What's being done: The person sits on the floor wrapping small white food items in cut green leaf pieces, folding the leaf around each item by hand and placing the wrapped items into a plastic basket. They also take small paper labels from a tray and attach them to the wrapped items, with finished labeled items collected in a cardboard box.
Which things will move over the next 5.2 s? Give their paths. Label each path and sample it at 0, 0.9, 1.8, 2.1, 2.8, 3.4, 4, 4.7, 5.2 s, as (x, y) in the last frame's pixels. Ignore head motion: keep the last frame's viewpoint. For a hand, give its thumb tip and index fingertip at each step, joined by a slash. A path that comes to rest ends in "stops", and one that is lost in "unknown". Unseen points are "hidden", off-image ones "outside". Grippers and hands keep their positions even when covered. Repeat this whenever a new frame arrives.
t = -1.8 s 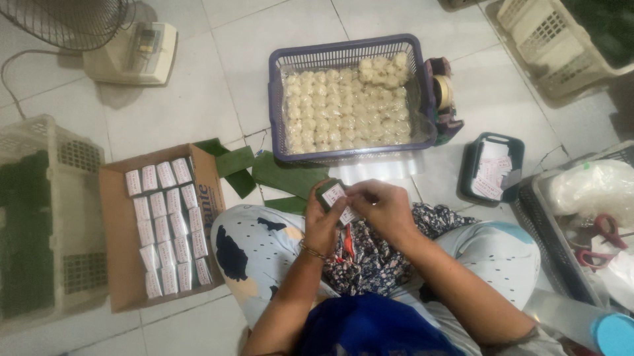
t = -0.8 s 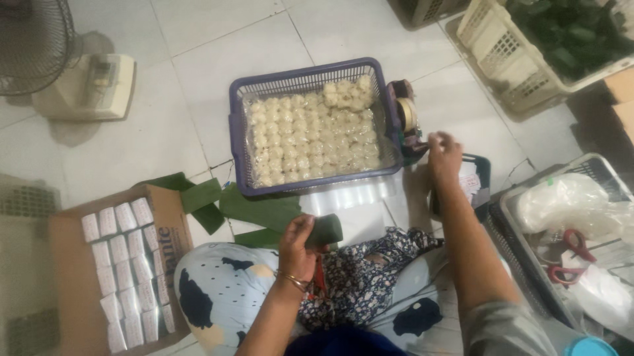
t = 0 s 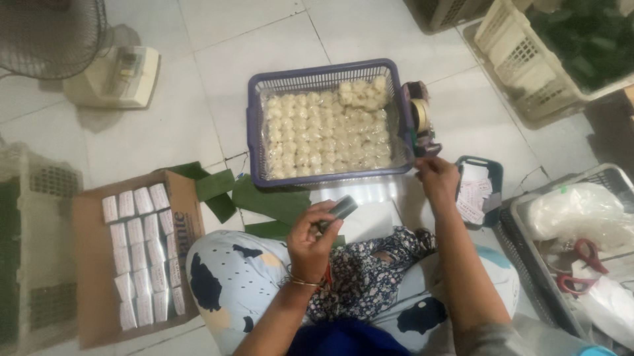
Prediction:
labeled green leaf packet: (340, 210) (284, 252) (174, 217) (163, 223) stops
small clear plastic sheet: hidden hidden hidden hidden (370, 219) (363, 224) (323, 218) (349, 92) (350, 92)
left hand: (339, 222)/(333, 217) (319, 252)/(307, 234) (206, 209)/(190, 214) (258, 187)/(252, 178) (365, 228)/(363, 228) (352, 215)/(353, 221) (300, 201)/(300, 199) (341, 108)/(351, 91) (359, 123)/(350, 97)
right hand: (418, 164)/(420, 163) (333, 238)/(324, 213) (361, 206)/(365, 188) (424, 193)/(432, 182) (397, 200)/(400, 191) (383, 200)/(381, 192) (363, 221)/(361, 219) (354, 236)/(352, 230) (353, 242)/(352, 235)

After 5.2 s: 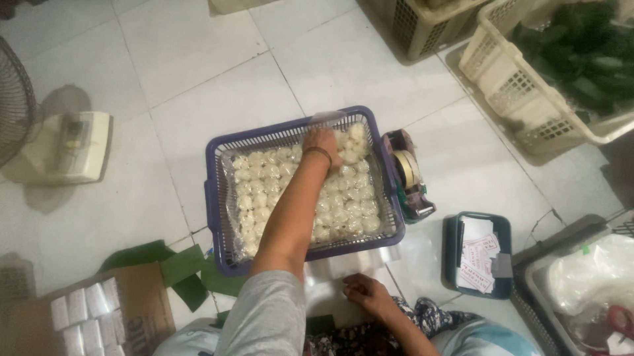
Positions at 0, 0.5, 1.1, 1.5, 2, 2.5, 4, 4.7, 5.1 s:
small clear plastic sheet: (327, 127) (323, 160) (334, 148) (316, 158) (307, 164) (304, 195) (301, 266) (338, 269) (338, 271)
small white food piece: hidden hidden hidden hidden (317, 180) (311, 193) (291, 295) (338, 272) (345, 274)
left hand: (340, 160)/(327, 132) (329, 183)/(322, 167) (317, 162)/(324, 157) (324, 185)/(325, 173) (306, 200)/(305, 197) (306, 199)/(310, 186) (306, 293)/(298, 262) (325, 265)/(322, 255) (253, 249)/(220, 233)
right hand: (347, 291)/(347, 281) (342, 285)/(341, 278) (344, 278)/(343, 272) (342, 278)/(342, 272) (344, 271)/(344, 261) (346, 264)/(346, 252) (301, 330)/(310, 286) (342, 282)/(341, 264) (345, 284)/(344, 266)

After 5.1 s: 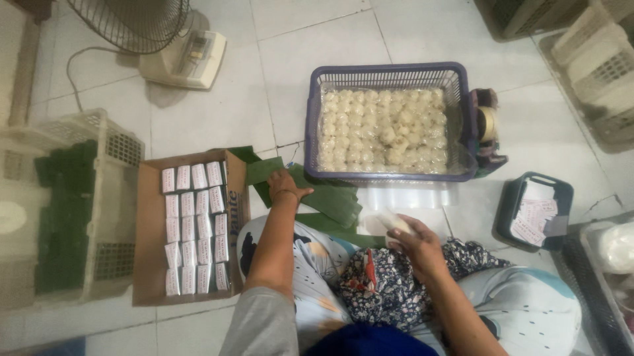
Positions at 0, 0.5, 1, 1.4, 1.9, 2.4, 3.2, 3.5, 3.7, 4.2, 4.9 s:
small clear plastic sheet: (388, 223) (404, 225) (365, 225) hidden hidden hidden hidden hidden hidden hidden hidden
small white food piece: (397, 224) (412, 226) (368, 224) hidden hidden hidden hidden hidden hidden hidden hidden
green leaf wrapper: (325, 197) (319, 195) (351, 250) (392, 258) (404, 237) (404, 224) (415, 198) (411, 198) (407, 197) (418, 203) (404, 214)
clear plastic wrapping strip: hidden hidden hidden hidden hidden (406, 194) (384, 202) (381, 203) (379, 201) (313, 197) (386, 204)
left hand: (311, 191)/(284, 171) (292, 173)/(288, 177) (326, 200)/(368, 212) (368, 218)/(380, 198) (386, 226)/(373, 197) (379, 222)/(365, 195) (374, 198)/(365, 194) (364, 190)/(362, 191) (370, 194)/(364, 198) (319, 197)/(310, 196) (391, 214)/(388, 191)
right hand: (397, 232)/(396, 219) (414, 229)/(414, 222) (374, 228)/(373, 214) (389, 229)/(386, 221) (392, 227)/(408, 201) (390, 227)/(395, 214) (408, 204)/(421, 192) (403, 204)/(415, 190) (402, 201)/(413, 187) (411, 199)/(425, 188) (401, 214)/(402, 205)

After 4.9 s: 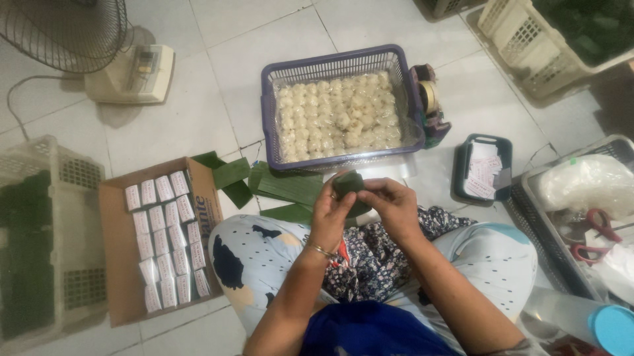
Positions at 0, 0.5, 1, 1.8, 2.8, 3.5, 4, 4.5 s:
green leaf wrapper: (348, 185) (337, 204) (341, 212) (334, 215) (336, 214) (326, 208) (325, 211) (351, 213)
clear plastic wrapping strip: (348, 187) (338, 205) (343, 211) (336, 215) (336, 215) (326, 209) (324, 211) (351, 213)
white paper label with red print: hidden hidden hidden hidden (481, 172) (343, 206) (328, 209) hidden
left hand: (354, 195)/(348, 175) (344, 202)/(337, 187) (344, 206)/(340, 193) (337, 210)/(333, 194) (340, 209)/(334, 192) (337, 212)/(322, 185) (332, 203)/(317, 191) (340, 204)/(342, 201)
right hand: (364, 194)/(364, 186) (389, 195)/(386, 189) (470, 188)/(474, 192) (472, 186)/(480, 189) (486, 165)/(487, 164) (356, 212)/(355, 201) (339, 231)/(342, 203) (371, 204)/(372, 182)

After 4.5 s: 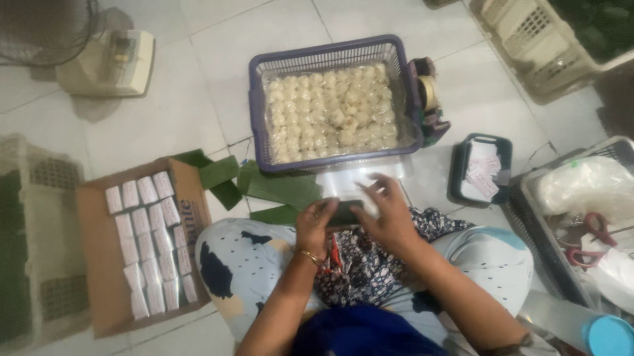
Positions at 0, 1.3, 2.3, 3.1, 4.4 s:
green leaf wrapper: (344, 213) (348, 198) (326, 212) (318, 232) (164, 241)
clear plastic wrapping strip: (344, 213) (347, 198) (336, 206) (336, 222) hidden
white paper label with red print: hidden hidden (323, 204) (317, 226) (164, 241)
left hand: (333, 203)/(334, 198) (343, 209)/(339, 201) (336, 223)/(331, 218) (331, 240)/(318, 219) (322, 181)/(321, 178)
right hand: (365, 203)/(366, 181) (426, 143)/(425, 142) (359, 218)/(370, 187) (348, 227)/(340, 198) (443, 181)/(445, 175)

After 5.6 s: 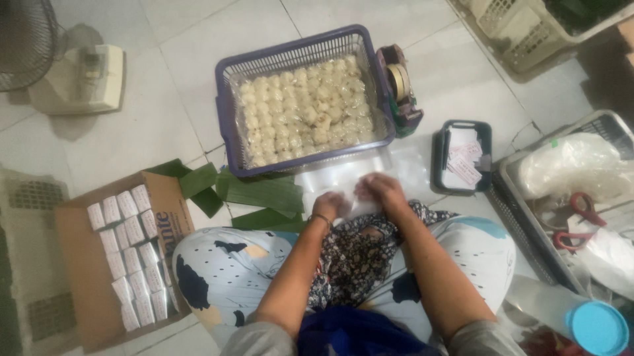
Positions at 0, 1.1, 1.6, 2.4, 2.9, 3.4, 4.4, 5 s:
small clear plastic sheet: (355, 198) (302, 112) (309, 126) (309, 192) (303, 192) (308, 194) (328, 207) (337, 207)
small white food piece: hidden (321, 130) (318, 136) (310, 198) (303, 199) (307, 197) (327, 208) (344, 209)
left hand: (343, 193)/(346, 196) (323, 143)/(325, 146) (312, 132)/(314, 130) (293, 192)/(299, 170) (309, 203)/(274, 179) (319, 204)/(310, 179) (325, 200)/(312, 185) (252, 176)/(237, 172)
right hand: (369, 179)/(364, 180) (352, 203)/(350, 199) (354, 193)/(353, 189) (308, 213)/(315, 195) (317, 209)/(319, 193) (314, 218)/(317, 200) (329, 215)/(330, 197) (347, 203)/(340, 197)

